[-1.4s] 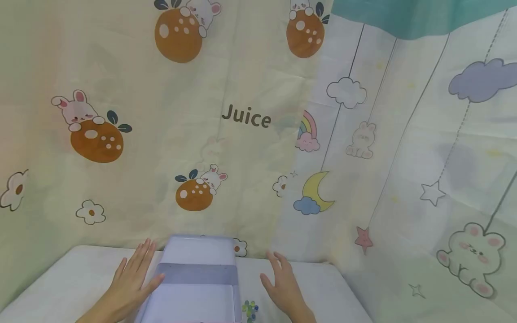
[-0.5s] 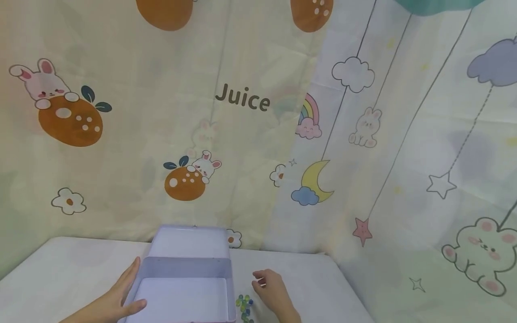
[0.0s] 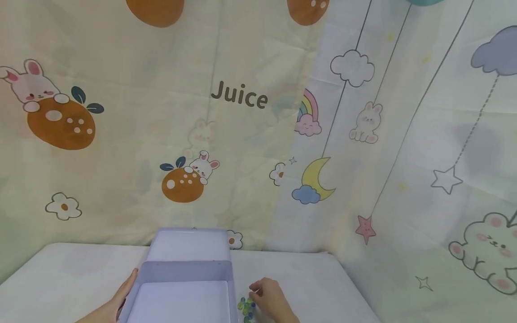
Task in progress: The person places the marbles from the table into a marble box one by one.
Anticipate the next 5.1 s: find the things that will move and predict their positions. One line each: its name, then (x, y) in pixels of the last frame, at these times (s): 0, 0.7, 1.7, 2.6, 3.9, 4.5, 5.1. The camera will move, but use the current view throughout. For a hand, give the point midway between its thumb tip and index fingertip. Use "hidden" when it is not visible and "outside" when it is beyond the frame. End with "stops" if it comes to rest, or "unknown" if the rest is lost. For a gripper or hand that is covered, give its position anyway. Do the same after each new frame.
green glass marble: hidden hidden (247, 289) (247, 287) (246, 285) (251, 284) (251, 279)
right hand: (251, 295) (250, 296) (250, 292) (250, 293) (249, 285) (253, 285) (253, 283)

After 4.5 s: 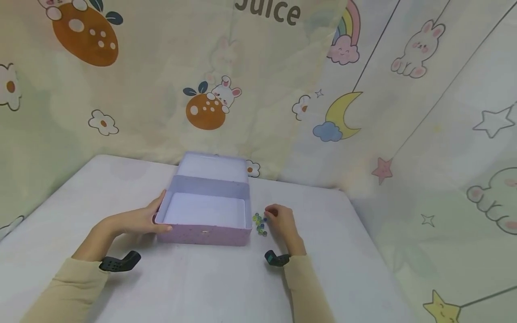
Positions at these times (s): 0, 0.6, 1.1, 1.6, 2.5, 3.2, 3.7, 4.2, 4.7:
green glass marble: (266, 212) (266, 208) (263, 205) (261, 204) (257, 204) (252, 202) (242, 190) (226, 190) (213, 197)
right hand: (267, 213) (267, 211) (266, 209) (266, 206) (263, 204) (260, 202) (254, 193) (239, 193) (227, 201)

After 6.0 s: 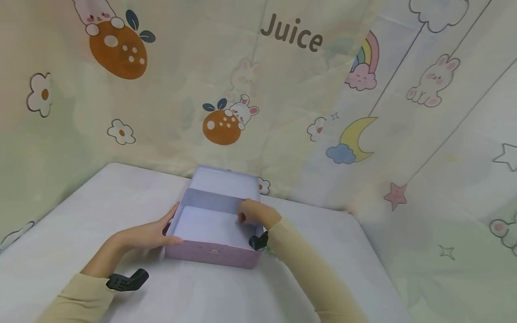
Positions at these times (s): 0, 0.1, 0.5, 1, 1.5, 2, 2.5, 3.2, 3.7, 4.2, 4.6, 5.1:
green glass marble: (240, 220) (240, 219) (235, 219) (228, 219) stops
right hand: (242, 223) (243, 223) (240, 220) (265, 206) (281, 223) (278, 238) stops

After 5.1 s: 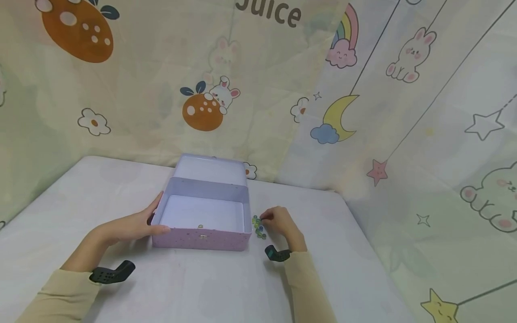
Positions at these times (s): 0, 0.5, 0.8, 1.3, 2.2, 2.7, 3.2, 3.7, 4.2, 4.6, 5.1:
dark blue glass marble: (262, 219) (262, 218) (262, 218) (264, 216) (264, 213) (263, 208) (258, 204) (252, 203) (250, 204) stops
right hand: (263, 222) (263, 221) (263, 222) (265, 220) (266, 216) (264, 210) (259, 207) (254, 206) (251, 207) stops

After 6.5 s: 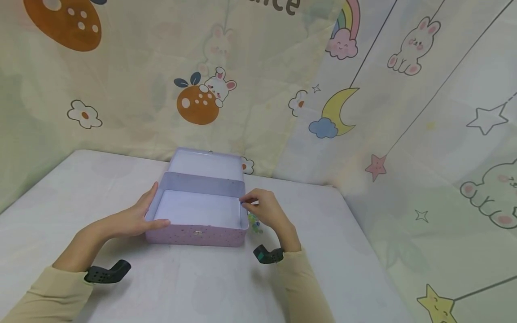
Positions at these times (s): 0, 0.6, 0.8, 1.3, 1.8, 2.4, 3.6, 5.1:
dark blue glass marble: (241, 201) (237, 203) (235, 204) (232, 207) (230, 208) (222, 206) (216, 206) (175, 209)
right hand: (243, 205) (239, 206) (237, 207) (234, 209) (232, 210) (225, 209) (219, 210) (258, 208)

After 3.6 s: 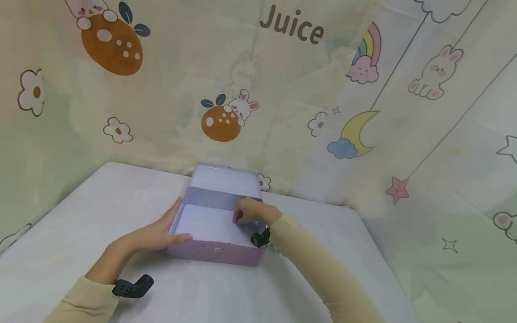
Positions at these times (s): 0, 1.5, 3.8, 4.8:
dark blue glass marble: (235, 221) (197, 222) hidden hidden
right hand: (238, 225) (277, 224) (283, 245) (284, 241)

